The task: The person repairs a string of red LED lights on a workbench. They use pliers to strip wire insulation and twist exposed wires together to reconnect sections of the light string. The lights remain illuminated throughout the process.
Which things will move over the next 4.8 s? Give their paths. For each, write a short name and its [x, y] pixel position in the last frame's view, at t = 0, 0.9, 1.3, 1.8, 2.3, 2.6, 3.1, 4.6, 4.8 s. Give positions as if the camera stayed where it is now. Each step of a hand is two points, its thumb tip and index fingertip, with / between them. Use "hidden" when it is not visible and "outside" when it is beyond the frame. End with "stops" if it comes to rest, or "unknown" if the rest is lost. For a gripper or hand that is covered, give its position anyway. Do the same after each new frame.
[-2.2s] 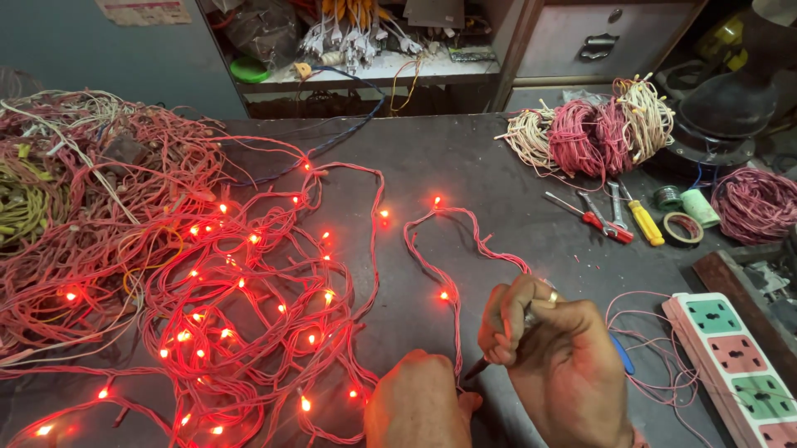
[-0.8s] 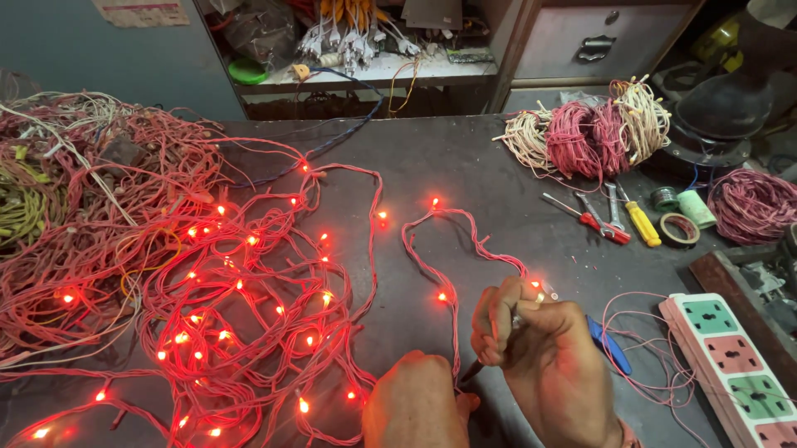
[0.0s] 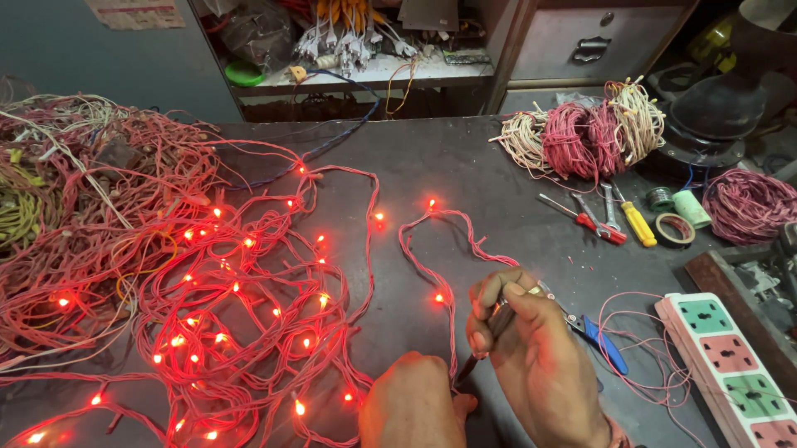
right hand: [519, 289]/[490, 305] [524, 290]/[501, 307] [527, 293]/[504, 310] [516, 294]/[496, 315] [541, 284]/[520, 303] [530, 288]/[511, 310] stops

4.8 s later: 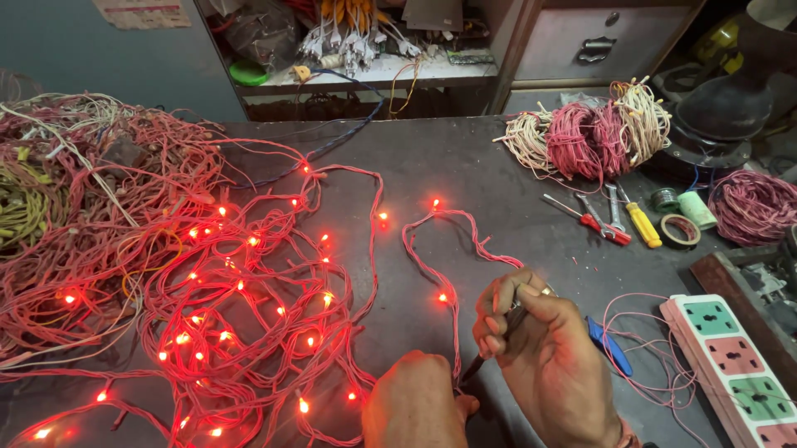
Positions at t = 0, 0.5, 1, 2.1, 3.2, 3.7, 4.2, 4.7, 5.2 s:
clear tester screwdriver with black shaft: [498, 337] [499, 338] [499, 337] [503, 334] [507, 330] [515, 321] [514, 316] [519, 315] [522, 314]
left hand: [466, 411]/[436, 393] [466, 410]/[436, 396] [468, 409]/[437, 394] [468, 410]/[437, 394] [466, 413]/[442, 395] [463, 411]/[446, 399] [461, 411]/[450, 404] [464, 410]/[451, 399] [464, 418]/[447, 395]
right hand: [533, 290]/[510, 312] [536, 289]/[515, 311] [535, 291]/[511, 311] [537, 287]/[518, 307] [542, 281]/[525, 303] [545, 271]/[522, 290] [543, 267]/[515, 276] [547, 268]/[522, 275] [551, 265]/[524, 274]

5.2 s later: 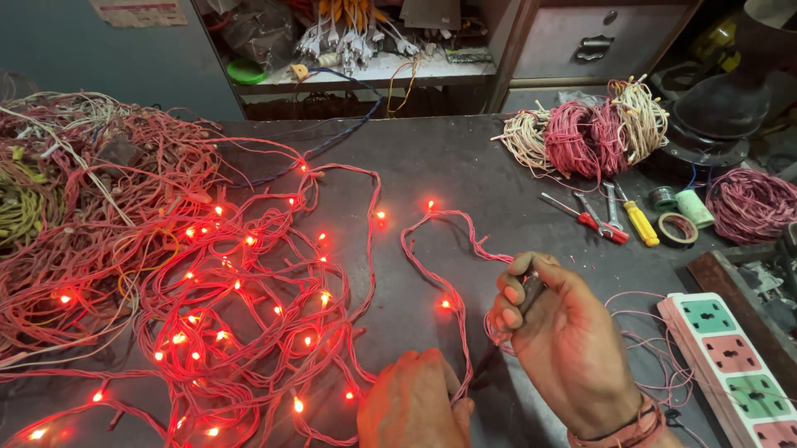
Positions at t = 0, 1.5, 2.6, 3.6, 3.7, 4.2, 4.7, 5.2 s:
red LED string lights: [308, 341] [307, 341] [308, 342] [307, 328] [308, 328] [305, 326] stops
clear tester screwdriver with black shaft: [519, 312] [520, 312] [514, 316] [626, 307] [627, 311] [525, 327] [504, 340] [501, 337]
left hand: [462, 417]/[445, 394] [458, 409]/[446, 387] [457, 421]/[453, 400] [370, 386]/[358, 371] [343, 393]/[333, 378] unknown
right hand: [548, 264]/[521, 273] [548, 267]/[521, 277] [536, 275]/[510, 286] [605, 235]/[592, 264] [602, 243]/[586, 268] [487, 332]/[493, 314] [468, 342]/[468, 316] [464, 341]/[469, 318]

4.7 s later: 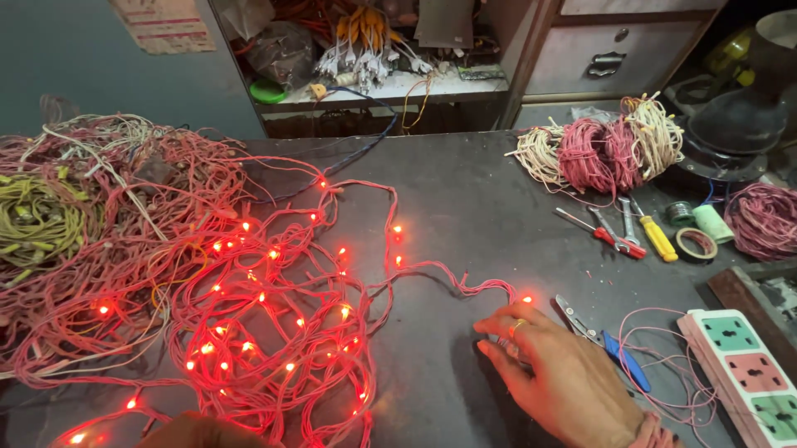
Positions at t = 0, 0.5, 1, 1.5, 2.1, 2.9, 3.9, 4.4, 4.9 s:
clear tester screwdriver with black shaft: [521, 355] [518, 352] [521, 354] [533, 355] [540, 356] [530, 357] [545, 368] [592, 355] [526, 355]
left hand: [264, 447]/[277, 441] [387, 364]/[352, 373] [419, 373]/[402, 375] [431, 394]/[429, 382] [428, 395]/[426, 386] [426, 369]/[415, 353] [436, 354]/[433, 345] [417, 360]/[412, 351] [399, 358]/[393, 347]
right hand: [485, 356]/[484, 330] [481, 355]/[485, 332] [477, 357]/[492, 353] [488, 360]/[500, 362] [483, 362]/[497, 359] [477, 357]/[474, 337] [495, 338]/[476, 334] [597, 276]/[560, 281] [489, 353]/[491, 333]

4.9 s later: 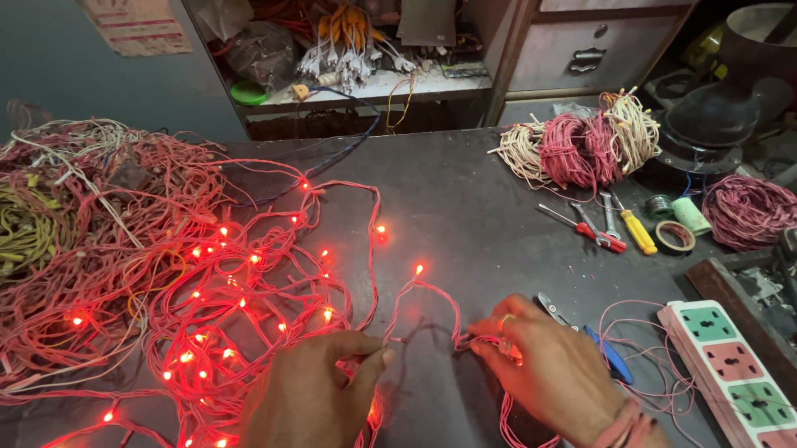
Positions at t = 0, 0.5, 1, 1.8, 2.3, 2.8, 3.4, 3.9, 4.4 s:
clear tester screwdriver with black shaft: [511, 352] [517, 344] [529, 331] [546, 329] [522, 371] [521, 360] [523, 349] [516, 356] [508, 365]
left hand: [384, 360]/[378, 348] [369, 361]/[365, 353] [412, 351]/[389, 311] [426, 353]/[425, 331] [432, 350]/[431, 334] [434, 351]/[434, 334] [441, 360]/[435, 351] [457, 359]/[447, 339] [444, 363]/[445, 354]
right hand: [474, 351]/[476, 330] [482, 345]/[487, 332] [499, 331]/[501, 316] [502, 332]/[498, 317] [475, 376]/[473, 330] [472, 360]/[484, 340] [484, 351]/[473, 329] [481, 363]/[473, 349] [480, 374]/[468, 357]

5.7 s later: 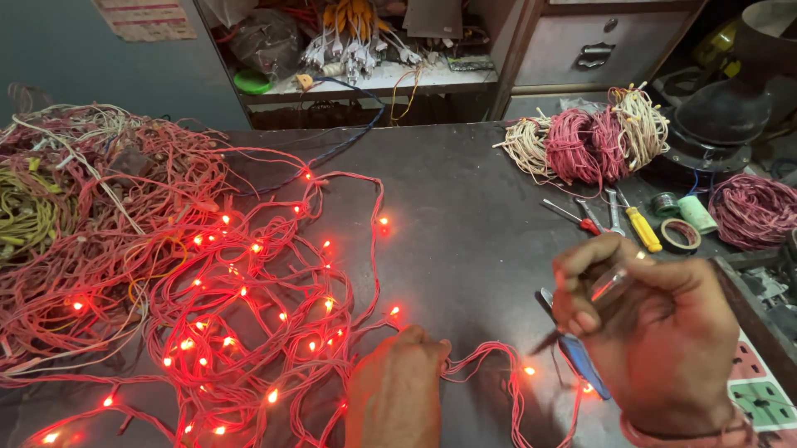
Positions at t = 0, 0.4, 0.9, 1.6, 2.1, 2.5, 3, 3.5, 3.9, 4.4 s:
clear tester screwdriver with black shaft: [580, 310] [524, 327] [506, 327] [505, 331] [502, 331] [495, 331] [493, 332] [495, 331] stops
left hand: [433, 365]/[444, 347] [434, 363]/[443, 350] [433, 370]/[440, 365] [438, 366]/[447, 353] [436, 364]/[442, 360] [436, 364]/[443, 361] [435, 366]/[447, 352] [429, 373]/[442, 363] stops
right hand: [639, 268]/[582, 284] [589, 292]/[550, 309] [559, 297]/[520, 314] [562, 292]/[529, 317] [559, 295]/[523, 317] [547, 295]/[503, 304] [545, 294]/[500, 292] [540, 296]/[506, 302] [547, 287]/[512, 288] [545, 289]/[513, 308]

